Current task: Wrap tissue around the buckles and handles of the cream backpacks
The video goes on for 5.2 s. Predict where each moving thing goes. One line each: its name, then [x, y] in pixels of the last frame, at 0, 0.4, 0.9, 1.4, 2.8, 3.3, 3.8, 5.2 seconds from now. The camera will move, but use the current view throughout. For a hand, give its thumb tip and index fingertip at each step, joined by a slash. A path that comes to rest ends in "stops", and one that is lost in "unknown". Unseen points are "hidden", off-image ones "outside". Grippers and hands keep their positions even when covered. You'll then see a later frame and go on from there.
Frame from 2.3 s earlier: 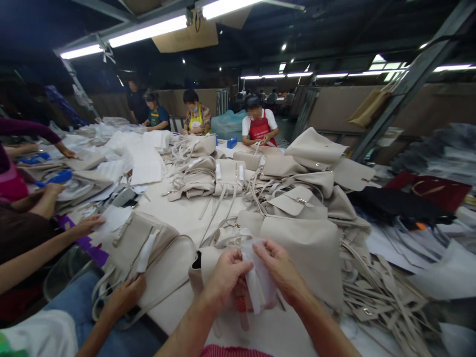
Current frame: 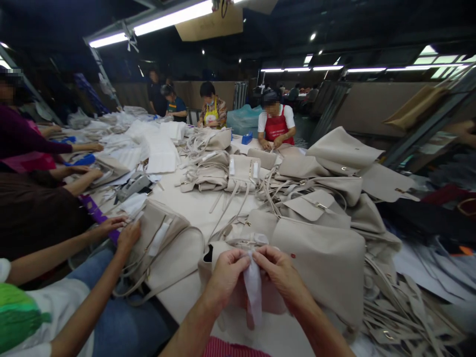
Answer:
cream backpack: [239, 273] [241, 273] [246, 278] [246, 278] [269, 266] [272, 272] [247, 260] [238, 272]
large white tissue sheet: [252, 286] [250, 279] [257, 282] [260, 282] [256, 268] [258, 268] [246, 268] [242, 276]
left hand: [254, 258]/[249, 261] [247, 255]/[249, 259] [262, 253]/[256, 262] [264, 257]/[258, 260] [263, 247]/[252, 248] [257, 244]/[255, 245] [252, 245]/[249, 243] [246, 254]/[244, 251]
right hand: [252, 254]/[254, 263] [250, 255]/[251, 259] [254, 275]/[261, 276] [262, 263]/[257, 261] unknown

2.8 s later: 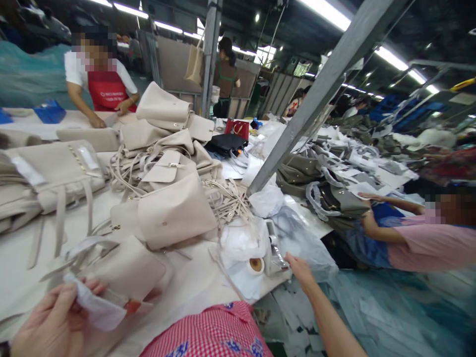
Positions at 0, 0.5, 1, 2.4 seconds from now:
cream backpack: [119, 280] [131, 278] [81, 309] [61, 347]
large white tissue sheet: [97, 305] [107, 296] [85, 318] [73, 342]
left hand: [94, 272]/[81, 288] [90, 274]/[81, 281] [76, 287]/[81, 282] [57, 315]/[64, 307]

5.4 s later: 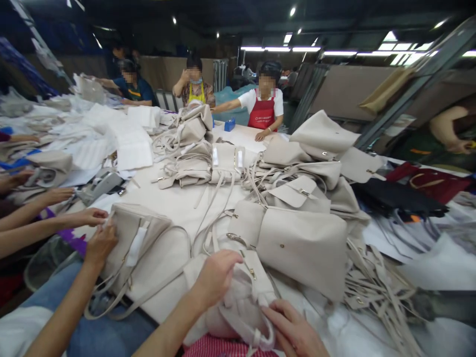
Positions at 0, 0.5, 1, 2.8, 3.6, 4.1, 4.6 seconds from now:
cream backpack: [232, 297] [245, 300] [271, 280] hidden hidden [228, 283] [223, 280]
small white tissue piece: hidden hidden hidden hidden outside [223, 345] [194, 300]
left hand: [230, 268]/[244, 268] [241, 263]/[240, 268] [258, 274]/[254, 291] unknown
right hand: [279, 329]/[260, 310] [281, 307]/[272, 308] [268, 178]/[261, 188] outside outside [224, 346]/[227, 354] [201, 306]/[201, 304]

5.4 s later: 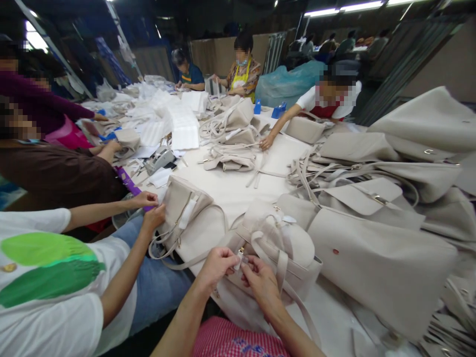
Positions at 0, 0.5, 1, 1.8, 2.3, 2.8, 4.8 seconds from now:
cream backpack: [274, 260] [273, 258] [271, 257] [274, 253] [273, 250] [274, 250] hidden
left hand: [242, 258]/[235, 264] [242, 255]/[233, 259] [241, 254]/[233, 251] [241, 250]/[237, 256] [240, 251]/[244, 257] [243, 245]/[240, 250] unknown
right hand: [240, 263]/[240, 259] [244, 257]/[241, 261] [241, 255]/[236, 257] [243, 246]/[239, 256] [244, 243]/[244, 253] [244, 243]/[241, 251] outside

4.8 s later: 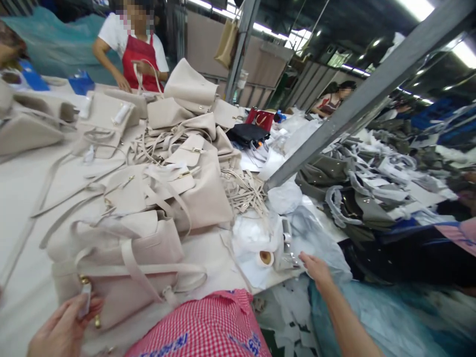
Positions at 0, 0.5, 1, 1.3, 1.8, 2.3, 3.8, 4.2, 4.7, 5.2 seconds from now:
cream backpack: hidden [127, 266] [129, 270] [121, 282] [128, 271] [89, 290] [113, 309] [119, 304] stops
large white tissue sheet: hidden hidden [119, 222] [125, 229] [117, 223] [43, 250] [66, 265] stops
small white tissue piece: hidden [93, 292] [75, 315] [61, 338] [93, 325] [88, 330] outside [120, 351] [116, 352] [117, 354]
piece of clear tape: [296, 259] [298, 269] [156, 303] [50, 343] [81, 324] [89, 326] outside outside outside outside
right hand: [299, 246]/[297, 255] [307, 256]/[309, 253] [167, 306]/[176, 313] [47, 354]/outside [76, 325]/[92, 326] [90, 312]/[96, 323] outside/[102, 353] outside/[114, 336] [127, 355]/[121, 330] outside/[124, 327]

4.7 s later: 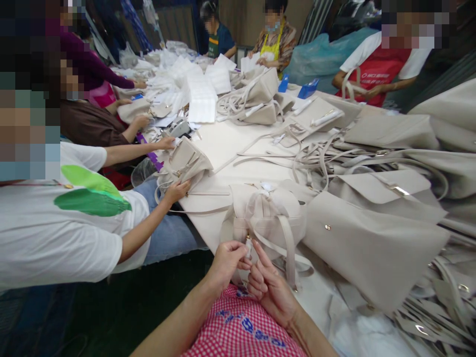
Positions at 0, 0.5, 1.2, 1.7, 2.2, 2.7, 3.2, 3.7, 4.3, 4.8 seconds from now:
small white tissue piece: [248, 249] [247, 250] [246, 252] [246, 253] stops
piece of clear tape: [251, 266] [251, 267] [251, 268] [259, 259] [246, 251] [242, 248] [241, 246] [245, 252] stops
left hand: [252, 245]/[251, 253] [250, 249]/[249, 255] [251, 245]/[248, 255] [249, 247]/[245, 259] [249, 255]/[247, 266] [239, 240]/[245, 250] [233, 240]/[236, 248] [243, 249]/[243, 254] [242, 265]/[253, 260] [246, 269]/[253, 270]
right hand: [258, 259]/[253, 242] [256, 261]/[252, 242] [257, 262]/[251, 244] [259, 256]/[257, 265] [247, 246]/[254, 256] [247, 246]/[252, 256] [247, 246]/[255, 257] [246, 247]/[254, 258] [248, 249]/[257, 261] [246, 248]/[248, 258]

